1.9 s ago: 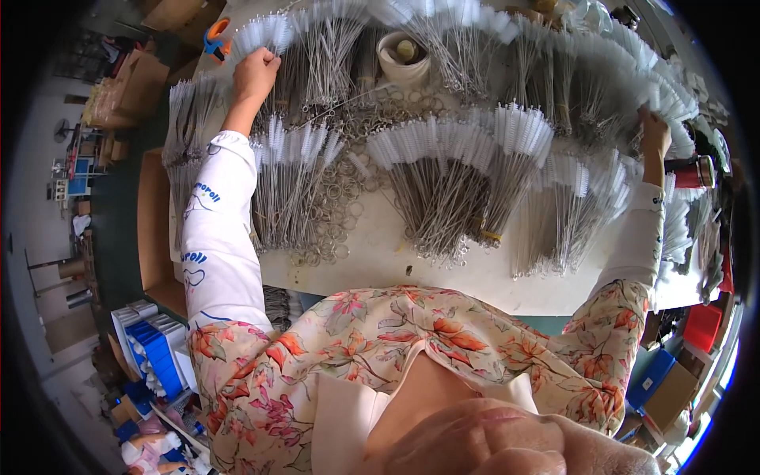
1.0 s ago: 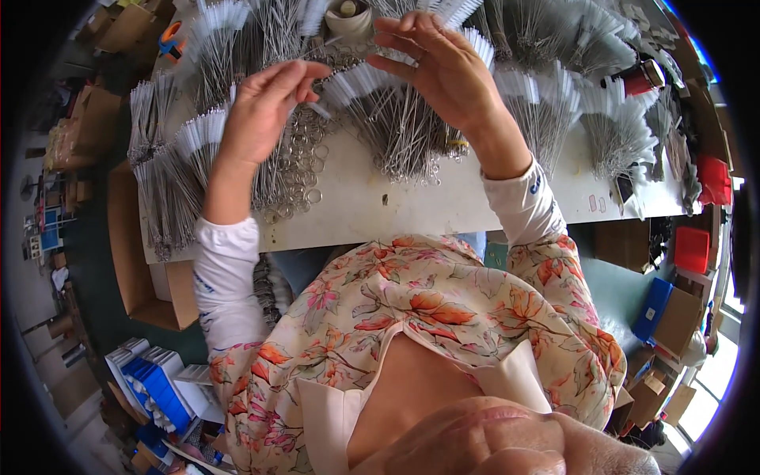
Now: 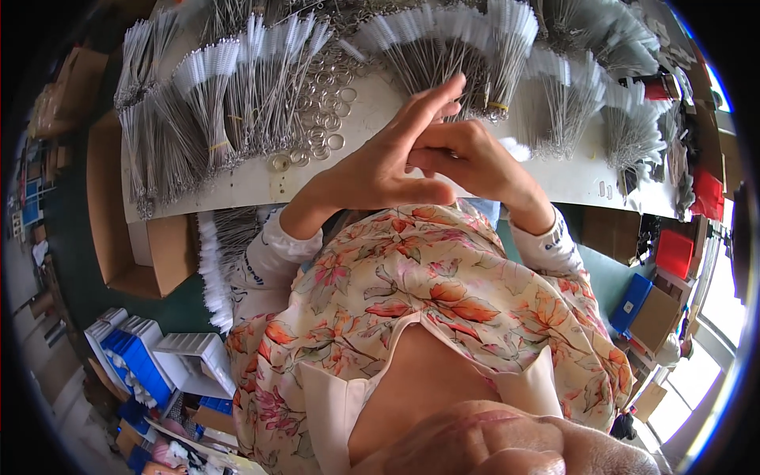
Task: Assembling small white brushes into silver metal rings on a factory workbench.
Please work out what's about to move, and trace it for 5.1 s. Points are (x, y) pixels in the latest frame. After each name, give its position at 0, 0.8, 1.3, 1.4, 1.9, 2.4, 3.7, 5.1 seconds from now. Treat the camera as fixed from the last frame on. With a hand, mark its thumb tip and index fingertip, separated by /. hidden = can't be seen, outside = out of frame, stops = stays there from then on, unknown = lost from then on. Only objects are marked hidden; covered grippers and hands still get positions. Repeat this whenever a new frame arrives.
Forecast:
bunch of white wire brushes: (499, 147) (523, 176) (489, 142) (486, 136) (512, 116) (383, 97) (369, 136) (434, 153)
silver metal ring: hidden (340, 80) (368, 80) (374, 88) (375, 110) (373, 97) (359, 124) (345, 138)
left hand: (452, 207)/(450, 82) (342, 82)/(335, 79) (355, 76)/(365, 78) (364, 82)/(375, 78) (374, 114)/(381, 77) (367, 100)/(372, 71) (355, 126)/(365, 98) (159, 146)/(163, 149)
right hand: (422, 158)/(415, 158) (458, 155)/(456, 155) (392, 107)/(392, 97) (386, 122)/(386, 108) (402, 145)/(393, 128) (393, 92)/(384, 98) (376, 143)/(373, 136) (564, 95)/(564, 94)

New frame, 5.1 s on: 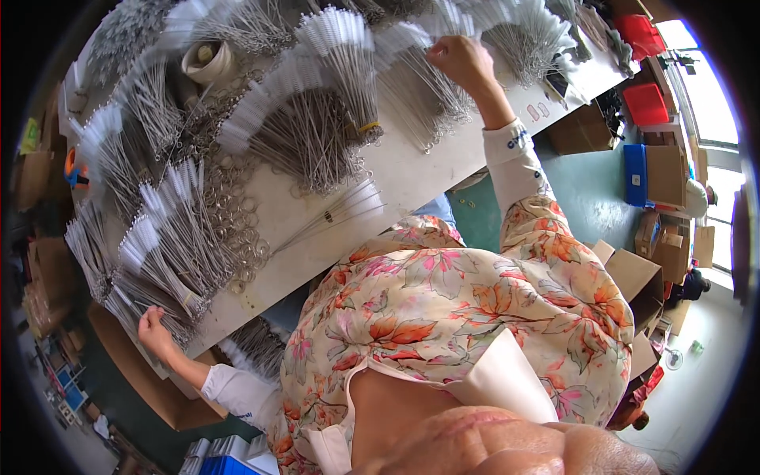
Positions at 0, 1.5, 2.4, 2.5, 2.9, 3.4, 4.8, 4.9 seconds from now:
bunch of white wire brushes: (336, 214) (336, 214) (336, 214) (336, 214) (336, 214) (336, 214) (343, 237) (341, 235)
bunch of white wire brushes: (427, 50) outside (260, 124) (257, 180) (279, 224) hidden (297, 243) (292, 235)
left hand: (150, 308)/(155, 308) (173, 234)/(189, 221) (313, 214)/(272, 179) (250, 242)/(143, 176) (283, 256)/(261, 212) (249, 239)/(245, 237) (256, 252)/(262, 230) (255, 245)/(250, 219)
right hand: (434, 54)/(436, 51) outside (282, 124)/(268, 143) (279, 169)/(276, 180) (281, 224)/(290, 231) (425, 156)/(425, 155) (297, 240)/(304, 248) (292, 231)/(298, 241)

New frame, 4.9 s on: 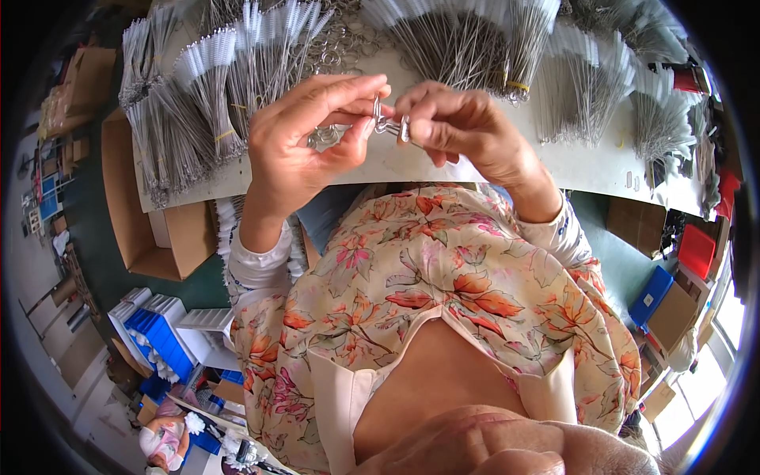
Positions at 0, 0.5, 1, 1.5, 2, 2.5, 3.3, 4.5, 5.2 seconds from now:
bunch of white wire brushes: (442, 164) (409, 135) (417, 145) (399, 159) (389, 163) (404, 139) (340, 128) (228, 187) hidden
silver metal ring: (378, 113) (382, 111) (385, 106) (383, 109) (362, 105) (379, 96) (331, 125) (175, 238) hidden
bunch of white wire brushes: (405, 129) (389, 103) (395, 91) (389, 108) (379, 118) (385, 96) hidden hidden hidden
left hand: (356, 115)/(376, 82) (355, 107)/(372, 67) (366, 106)/(376, 66) (364, 102)/(377, 68) (335, 111)/(350, 62) (351, 98)/(368, 58) (319, 111)/(321, 92) (151, 250)/(180, 247) (274, 171)/(270, 161)
right hand: (412, 125)/(405, 139) (397, 111)/(396, 103) (414, 89)/(398, 87) (402, 115)/(394, 106) (394, 123)/(384, 118) (402, 93)/(393, 95) (363, 110)/(350, 104) (194, 132)/(215, 156) (355, 165)/(359, 168)

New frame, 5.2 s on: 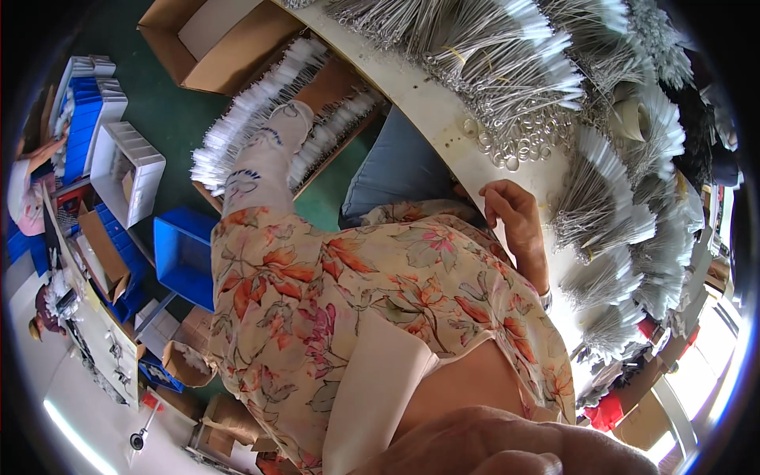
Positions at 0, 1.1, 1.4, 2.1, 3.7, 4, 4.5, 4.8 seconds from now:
bunch of white wire brushes: hidden hidden hidden (666, 104) (575, 48) (640, 107) (623, 220) (570, 276)
left hand: (356, 92)/(363, 82) (496, 116)/(502, 114) (611, 97)/(618, 94) (652, 107)/(651, 105) (562, 49)/(556, 64) (620, 124)/(610, 133) (648, 232)/(651, 235) (581, 258)/(602, 262)
right hand: (488, 194)/(481, 195) (645, 207)/(637, 203) (669, 181)/(665, 177) (703, 179)/(701, 168) (648, 268)/(647, 274) (686, 291)/(686, 287) (643, 261)/(638, 240) (624, 259)/(624, 248)

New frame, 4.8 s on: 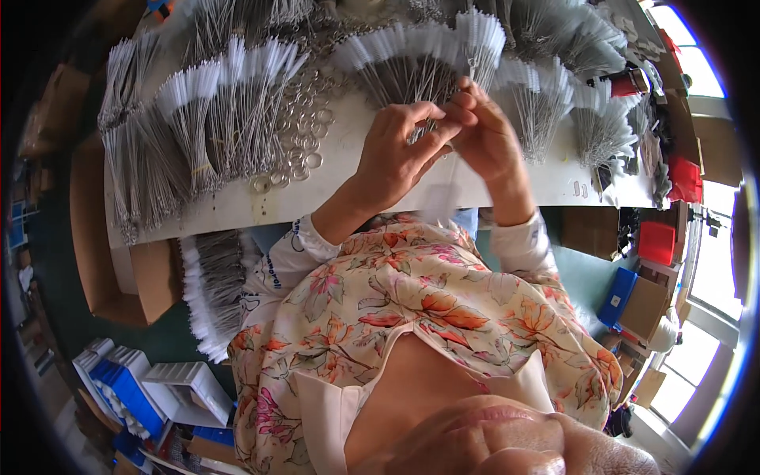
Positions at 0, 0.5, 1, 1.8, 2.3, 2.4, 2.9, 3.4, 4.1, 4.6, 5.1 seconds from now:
bunch of white wire brushes: (449, 172) (418, 188) (506, 182) (377, 122) (441, 143) (440, 141) (363, 121) (342, 137) (348, 144) (347, 151) (406, 174)
silver metal ring: hidden hidden (335, 92) (323, 94) (336, 124) (334, 128) (327, 144) (332, 139) (338, 145) (337, 148) (314, 195)
left hand: (442, 145)/(453, 126) (410, 196)/(408, 181) (342, 100)/(331, 93) (321, 97)/(324, 100) (331, 119)/(333, 98) (330, 131)/(333, 106) (327, 145)/(324, 113) (322, 140)/(334, 110) (331, 146)/(345, 118) (330, 150)/(342, 122) (279, 95)/(265, 95)
right hand: (481, 88)/(464, 83) (425, 184)/(420, 183) (441, 178)/(441, 177) (380, 124)/(374, 123) (347, 147)/(346, 138) (346, 155)/(345, 144) (377, 125)/(364, 131) (353, 135)/(346, 137) (360, 149)/(354, 153) (356, 149)/(352, 148) (331, 194)/(327, 189)

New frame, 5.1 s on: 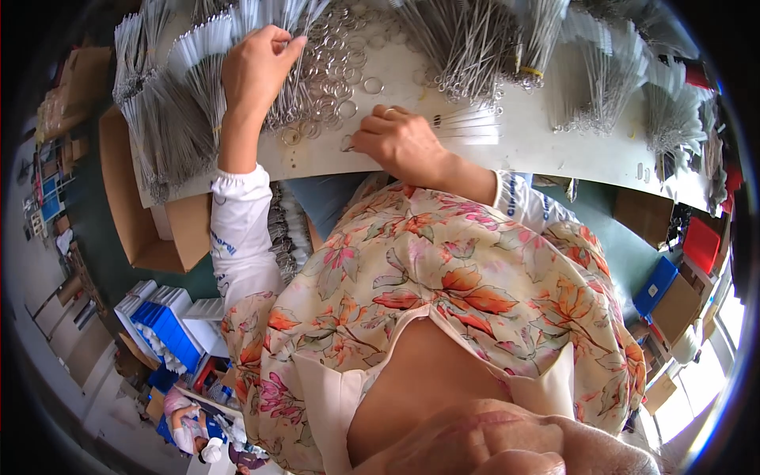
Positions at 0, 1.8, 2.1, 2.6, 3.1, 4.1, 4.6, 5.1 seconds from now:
bunch of white wire brushes: (451, 126) (434, 135) stops
few thin white brushes: hidden (126, 110) (142, 136) (141, 141) (116, 144) (112, 119) (117, 126) (125, 125)
few white wire brushes: hidden hidden (654, 101) (622, 68) (615, 46) (676, 147) (683, 141) (671, 104)
left hand: (301, 40)/(285, 41) (156, 110)/(150, 123) (158, 137)/(159, 141) (155, 146)/(157, 147) (139, 148)/(137, 141) (131, 135)/(134, 123) (136, 143)/(140, 130) (143, 142)/(148, 127)
right hand: (365, 145)/(360, 140) (649, 98)/(642, 84) (636, 102)/(631, 97) (618, 73)/(620, 80) (613, 60)/(616, 68) (665, 137)/(662, 147) (669, 137)/(671, 140) (663, 102)/(673, 105)

